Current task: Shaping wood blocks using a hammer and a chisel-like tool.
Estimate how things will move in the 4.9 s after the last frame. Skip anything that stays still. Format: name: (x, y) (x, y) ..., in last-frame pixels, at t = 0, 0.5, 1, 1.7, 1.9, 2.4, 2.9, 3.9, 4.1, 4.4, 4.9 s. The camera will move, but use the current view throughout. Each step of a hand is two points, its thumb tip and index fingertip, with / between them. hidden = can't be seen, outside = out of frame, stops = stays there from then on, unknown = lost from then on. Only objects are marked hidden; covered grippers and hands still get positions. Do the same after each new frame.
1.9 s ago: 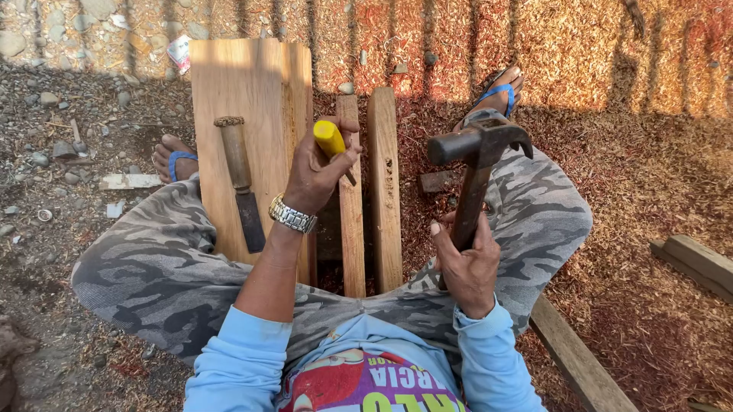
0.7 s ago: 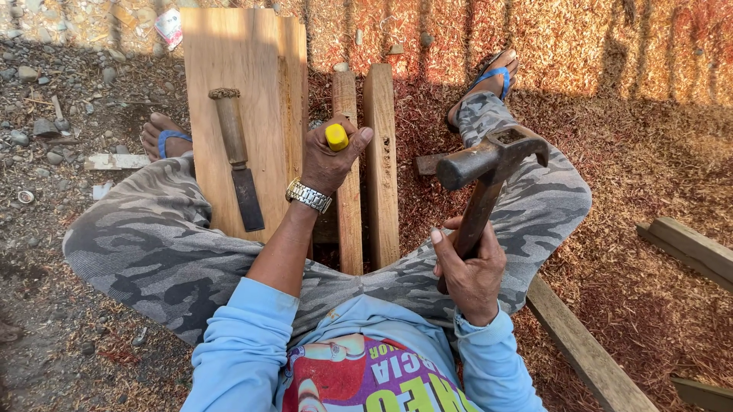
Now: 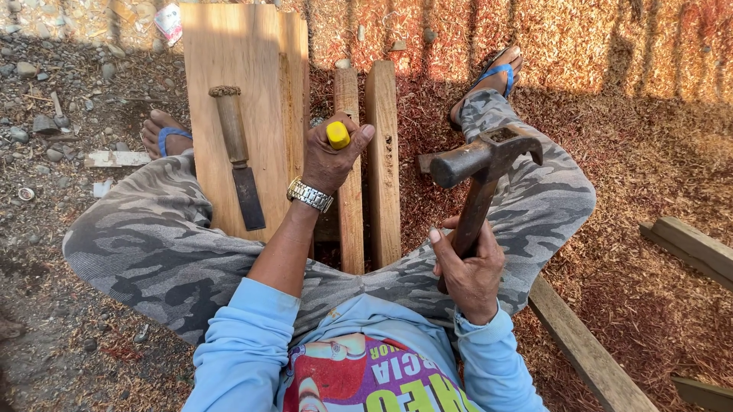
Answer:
claw hammer with dark wooden handle: (480, 195) (472, 192) (443, 185) (415, 176) (392, 179) (400, 173) (394, 181) (489, 234) (493, 230) (483, 231) (483, 230)
yellow-handled chisel: (338, 138) (354, 140) (364, 141) (360, 151) (360, 155) (360, 164) (364, 156) (373, 138) (369, 141) stops
left hand: (371, 128)/(358, 140) (387, 135)/(368, 145) (395, 141)/(372, 145) (388, 158)/(374, 155) (379, 162)/(378, 147) (381, 167)/(375, 153) (380, 165)/(377, 153) (407, 148)/(385, 149) (402, 153)/(381, 156) stops
right hand: (434, 233)/(446, 225) (430, 233)/(441, 225) (419, 237)/(435, 226) (417, 226)/(436, 214) (415, 239)/(432, 225) (423, 236)/(440, 223) (416, 237)/(428, 217) (438, 251)/(449, 239) (440, 247)/(451, 236) (434, 250)/(443, 240) (434, 249)/(444, 238)

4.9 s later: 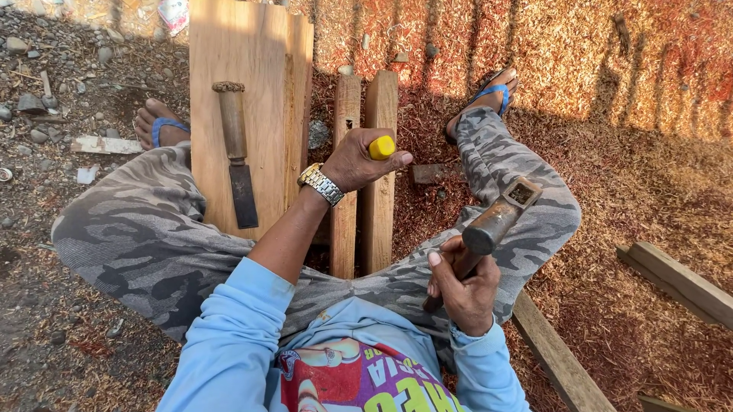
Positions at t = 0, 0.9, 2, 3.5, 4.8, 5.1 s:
claw hammer with dark wooden handle: (483, 240) (406, 179) (392, 184) (587, 226) (579, 225) (581, 227)
yellow-handled chisel: (379, 150) hidden hidden (220, 77) (224, 160) (212, 151)
left hand: (410, 161)/(387, 162) (394, 168)/(385, 160) (382, 174)/(377, 165) (228, 39)/(200, 9) (352, 170)/(355, 136) (277, 119)/(261, 92)
right hand: (434, 256)/(445, 246) (417, 226)/(431, 210) (404, 229)/(417, 213) (536, 241)/(555, 241) (531, 237)/(547, 234) (535, 240)/(553, 240)

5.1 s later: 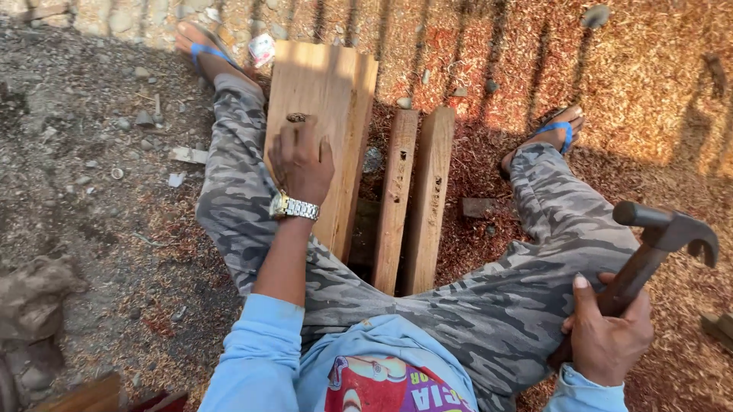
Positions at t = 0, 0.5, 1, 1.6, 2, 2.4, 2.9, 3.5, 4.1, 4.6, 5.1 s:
claw hammer with dark wooden handle: (636, 272) (626, 259) (605, 170) (533, 77) (549, 75) (513, 48) (464, 10) (462, 25) (446, 59) (499, 49) (541, 45)
yellow-handled chisel: (268, 166) (250, 151) (399, 84) (409, 78) (404, 76) (406, 76) (396, 157) (410, 82) (396, 119) (391, 149) (408, 93)
left hand: (326, 141)/(315, 117) (256, 145)/(233, 133) (420, 63)/(419, 61) (434, 66)/(419, 59) (429, 60)/(419, 66) (429, 69)/(420, 77) (425, 141)/(408, 153) (432, 73)/(424, 86) (423, 114)/(410, 125) (425, 147)/(400, 164) (438, 92)/(419, 99)
right hand: (580, 280)/(602, 282) (570, 275)/(594, 271) (555, 201)/(585, 174) (514, 133)/(544, 90) (507, 3)/(514, 2) (468, 85)/(453, 52) (476, 51)/outside (481, 31)/(480, 21) (473, 94)/(461, 57) (489, 97)/(512, 38) (514, 95)/(552, 32)

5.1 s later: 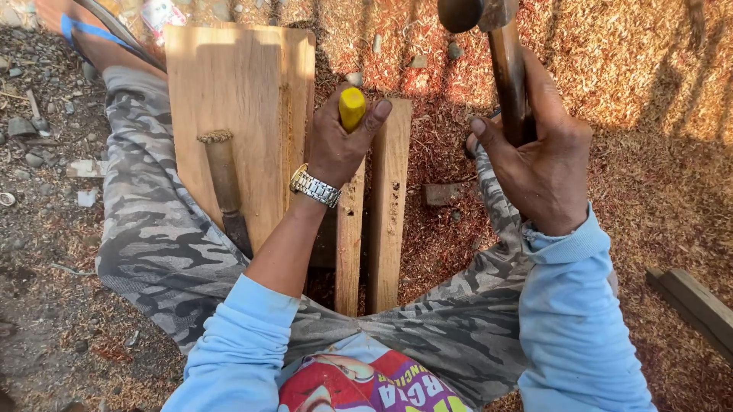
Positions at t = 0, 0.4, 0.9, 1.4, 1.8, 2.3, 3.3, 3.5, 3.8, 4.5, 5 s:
claw hammer with dark wooden handle: (506, 63) (508, 47) (561, 85) (560, 64) (383, 20) (436, 26) (480, 128) (503, 163) (504, 160) (498, 83) (494, 144)
yellow-handled chisel: (352, 118) (353, 108) (351, 103) (357, 84) (352, 89) (352, 101) (352, 113) (352, 221) (349, 134) (353, 179) (339, 135)
left hand: (388, 110)/(368, 114) (388, 88)/(370, 108) (381, 64)/(367, 80) (387, 64)/(379, 75) (385, 83)/(369, 95) (381, 92)/(371, 101) (383, 90)/(366, 109) (383, 200)/(357, 211) (385, 122)/(363, 139) (391, 171)/(364, 182) (369, 116)/(348, 134)
right hand: (476, 120)/(520, 50) (485, 103)/(522, 30) outside outside/(475, 1) (437, 49)/(427, 35) (434, 74)/(413, 32) (450, 169)/(482, 118) (465, 194)/(504, 146) (467, 197)/(505, 148) (466, 133)/(508, 64) (459, 185)/(496, 121)

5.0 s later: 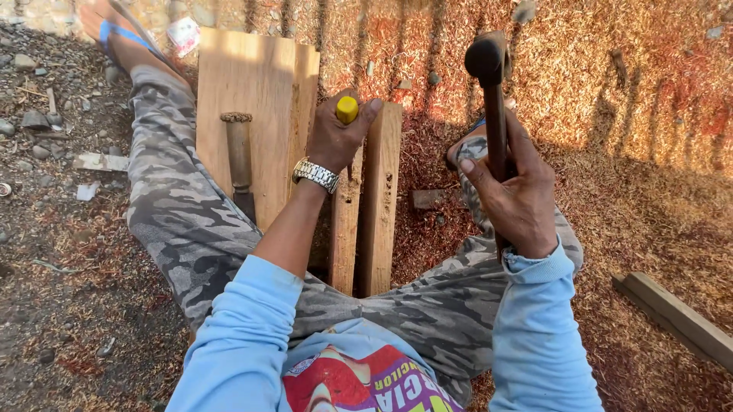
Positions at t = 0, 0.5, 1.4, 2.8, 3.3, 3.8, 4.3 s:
claw hammer with dark wooden handle: (495, 120) (536, 28) (387, 79) (460, 118) (565, 232) (594, 255) (584, 252)
yellow-handled chisel: (347, 119) (361, 79) (356, 128) (342, 172) (343, 128) (354, 124) (344, 116)
left hand: (376, 101)/(355, 119) (393, 66)/(377, 81) (389, 144)/(375, 156) (378, 164)/(355, 179) (379, 121)/(362, 132) (390, 117)/(374, 131) (378, 104)/(365, 114)
right hand: (462, 159)/(496, 100) (506, 64)/(527, 2) (425, 109)/(406, 76) (449, 163)/(471, 106) (523, 251)/(570, 211) (545, 264)/(588, 236) (538, 260)/(579, 235)

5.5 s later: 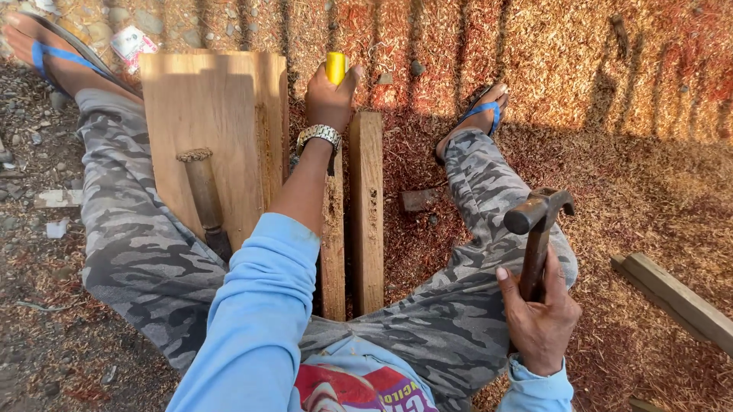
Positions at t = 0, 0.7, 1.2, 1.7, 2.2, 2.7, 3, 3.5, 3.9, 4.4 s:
claw hammer with dark wooden handle: (535, 250) (523, 251) (562, 113) (436, 29) (411, 76) (424, 128) (452, 127) (501, 43) (371, 78) (460, 168)
yellow-handled chisel: (334, 92) (323, 129) (342, 95) (338, 101) (327, 145) (343, 258) (308, 164) (333, 115) (333, 157) (314, 163)
left hand: (358, 70)/(342, 78) (354, 116)/(340, 126) (370, 84)/(353, 88) (363, 88)/(352, 101) (356, 139)/(336, 150) (367, 226)/(353, 239) (346, 159)/(331, 164) (361, 96)/(347, 104) (361, 163)/(345, 175) (346, 157)/(329, 170)
right hand: (501, 272)/(541, 241) (493, 275)/(532, 243) outside (414, 68)/(412, 26) (418, 121)/(424, 64) (400, 162)/(430, 109) (422, 175)/(453, 124) (459, 46)/(479, 20) (400, 133)/(387, 86) (439, 209)/(467, 156)

